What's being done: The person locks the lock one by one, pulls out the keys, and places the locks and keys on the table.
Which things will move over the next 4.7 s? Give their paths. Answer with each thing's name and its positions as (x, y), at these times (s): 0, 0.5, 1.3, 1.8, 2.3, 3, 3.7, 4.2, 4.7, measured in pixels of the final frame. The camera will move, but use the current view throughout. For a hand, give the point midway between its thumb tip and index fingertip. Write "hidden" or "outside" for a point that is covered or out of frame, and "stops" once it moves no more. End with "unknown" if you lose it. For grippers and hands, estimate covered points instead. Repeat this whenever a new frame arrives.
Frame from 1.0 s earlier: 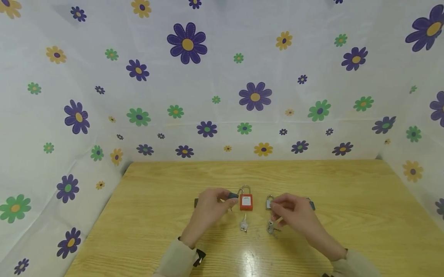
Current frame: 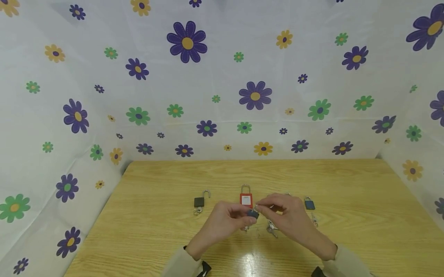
small blue padlock: (253, 213) (253, 212) (254, 216) (256, 218) (257, 219) (258, 220) (260, 222) (260, 221) (251, 207)
small silver key on a ring: hidden hidden (253, 227) (255, 229) (257, 230) (258, 231) (260, 232) (260, 231) (253, 217)
left hand: (248, 212) (248, 211) (246, 208) (248, 211) (249, 213) (251, 212) (253, 216) (252, 215) (244, 203)
right hand: (248, 203) (247, 201) (246, 207) (248, 210) (249, 213) (249, 213) (252, 216) (252, 214) (248, 211)

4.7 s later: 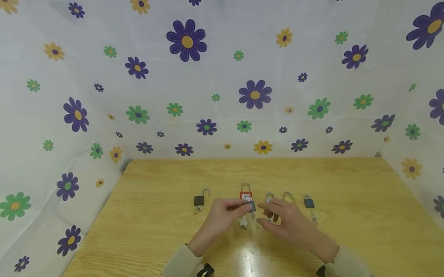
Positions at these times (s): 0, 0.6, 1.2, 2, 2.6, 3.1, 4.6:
small blue padlock: (250, 205) (251, 204) (249, 205) (236, 189) (227, 191) (220, 192) (222, 194)
small silver key on a ring: (253, 216) (254, 215) (251, 217) (251, 228) (247, 227) (229, 219) (225, 228)
left hand: (244, 201) (244, 200) (244, 201) (232, 185) (221, 187) (215, 188) (219, 190)
right hand: (248, 210) (244, 209) (242, 211) (243, 221) (238, 219) (228, 218) (248, 227)

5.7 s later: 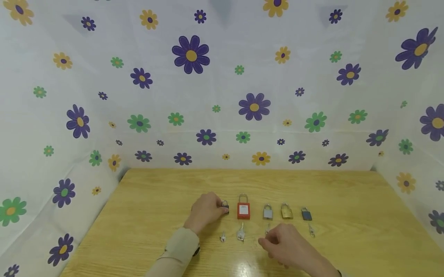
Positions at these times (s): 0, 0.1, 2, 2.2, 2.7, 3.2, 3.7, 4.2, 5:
black padlock: hidden hidden (198, 210) (196, 209) (204, 206) (215, 212) (229, 221) (236, 227) (238, 231)
left hand: (219, 207) (219, 207) (192, 209) (192, 208) (202, 204) (213, 208) (226, 214) (232, 220) (234, 224)
right hand: (252, 241) (252, 241) (256, 242) (255, 240) (252, 236) (249, 233) (241, 208) (237, 211) (236, 222)

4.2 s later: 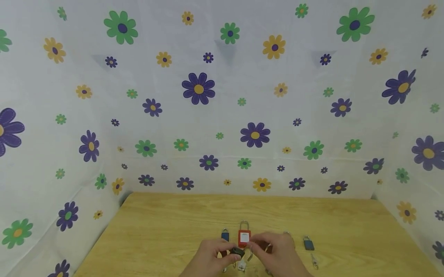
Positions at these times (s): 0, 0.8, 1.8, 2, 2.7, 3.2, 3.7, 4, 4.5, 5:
black padlock: (238, 252) (241, 256) (246, 261) (247, 260) (246, 254) (244, 252) (246, 252) stops
left hand: (234, 244) (236, 249) (241, 253) (241, 254) (242, 248) (240, 245) (241, 245) (242, 244) (241, 242) (243, 248)
right hand: (239, 235) (238, 246) (240, 243) (241, 240) stops

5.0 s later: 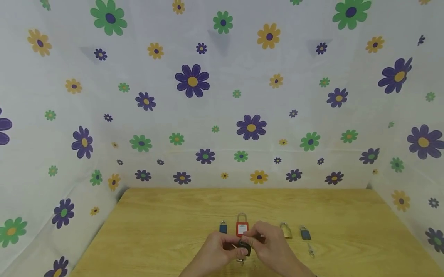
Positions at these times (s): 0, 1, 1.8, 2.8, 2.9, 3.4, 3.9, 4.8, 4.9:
black padlock: (244, 248) (244, 247) (239, 230) (239, 232) (239, 232) (221, 218) (214, 219) (200, 223) (197, 223)
dark metal key on a ring: (242, 260) (243, 258) (242, 243) (243, 244) (243, 244) (240, 253) (238, 253) (219, 257) (215, 256)
left hand: (240, 240) (239, 238) (233, 222) (232, 222) (232, 222) (214, 210) (208, 213) (196, 216) (194, 216)
right hand: (235, 232) (236, 230) (234, 236) (235, 238) (235, 238) (233, 251) (231, 251) (213, 254) (209, 254)

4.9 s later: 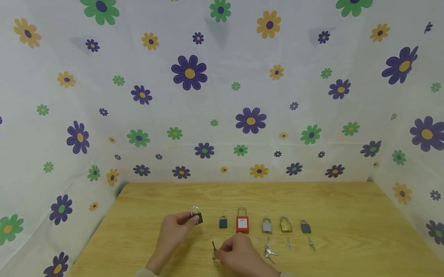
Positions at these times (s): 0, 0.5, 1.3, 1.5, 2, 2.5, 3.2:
black padlock: (197, 218) (194, 216) (196, 217) (198, 216) (205, 221) (206, 223) hidden
dark metal key on a ring: (214, 250) (205, 245) stops
left hand: (194, 211) (190, 210) (191, 211) (194, 209) (199, 214) (200, 217) unknown
right hand: (209, 249) (205, 242) (208, 244) (209, 242) (227, 228) (238, 224) unknown

